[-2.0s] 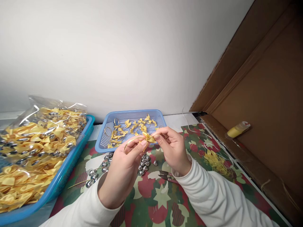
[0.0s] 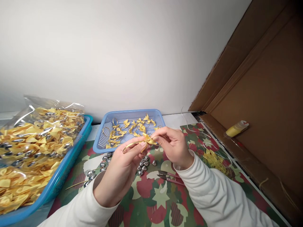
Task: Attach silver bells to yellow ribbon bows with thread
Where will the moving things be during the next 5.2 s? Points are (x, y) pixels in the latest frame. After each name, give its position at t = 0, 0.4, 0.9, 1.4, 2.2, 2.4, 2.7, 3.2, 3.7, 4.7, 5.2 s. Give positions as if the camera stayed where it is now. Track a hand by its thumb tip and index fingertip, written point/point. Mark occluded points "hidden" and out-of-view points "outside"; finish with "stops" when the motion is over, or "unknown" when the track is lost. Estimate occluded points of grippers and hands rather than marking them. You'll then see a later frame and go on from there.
yellow ribbon bow with thread: (149, 139) (149, 139) (151, 141) (151, 140) (145, 136) (145, 136) (144, 136) (144, 140) (140, 137) (149, 137) (145, 136)
left hand: (147, 142)/(145, 139) (148, 142)/(146, 139) (150, 144)/(150, 142) (151, 143)/(151, 141) (149, 140)/(143, 137) (148, 139)/(139, 138) (146, 139)/(136, 137) (147, 141)/(136, 143) (145, 137)/(136, 137) (147, 139)/(147, 136) (146, 137)/(141, 135)
right hand: (153, 137)/(151, 140) (154, 136)/(152, 139) (154, 137)/(153, 139) (152, 136)/(153, 139) (147, 138)/(147, 140) (146, 140)/(145, 143) (152, 140)/(148, 141) (149, 139)/(144, 143) (169, 132)/(166, 132) (169, 128)/(160, 129) (152, 139)/(150, 145)

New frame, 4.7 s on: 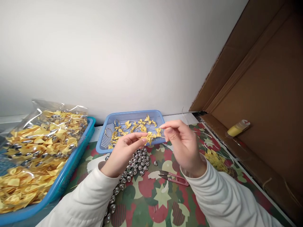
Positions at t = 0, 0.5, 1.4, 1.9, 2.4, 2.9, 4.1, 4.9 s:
left hand: (147, 139)/(148, 136) (147, 137)/(142, 136) (145, 138)/(143, 138) (146, 137)/(143, 135) (146, 138)/(143, 136) (146, 138)/(142, 136) (145, 138)/(140, 137) (146, 140)/(144, 138)
right hand: (168, 128)/(160, 129) (153, 140)/(150, 145) (154, 142)/(151, 146) (155, 142)/(153, 148) (155, 140)/(152, 146) (154, 141)/(151, 145) stops

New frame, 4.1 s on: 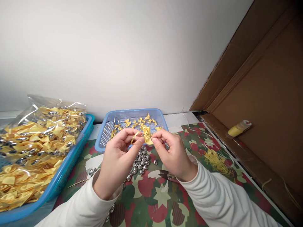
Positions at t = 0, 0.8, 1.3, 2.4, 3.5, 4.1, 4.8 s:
left hand: (146, 137)/(141, 136) (147, 139)/(145, 138) (145, 139)/(144, 141) (144, 142)/(144, 144) stops

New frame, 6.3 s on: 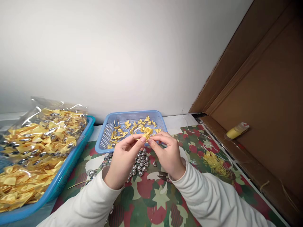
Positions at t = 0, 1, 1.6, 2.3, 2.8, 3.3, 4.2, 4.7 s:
yellow ribbon bow with thread: (147, 134) (148, 139) (138, 136) (144, 137) (148, 141) (150, 144) (149, 153) outside
left hand: (146, 138)/(146, 138) (148, 140)/(145, 143) (143, 136)/(138, 145) (141, 140)/(140, 143) (144, 142)/(141, 148) (149, 144)/(146, 148) (145, 157)/(142, 159) outside
right hand: (148, 140)/(146, 142) (147, 143)/(147, 148) (155, 139)/(153, 139) (156, 135)/(154, 132) (157, 133)/(153, 134) (168, 126)/(166, 127) (149, 160)/(164, 153) outside

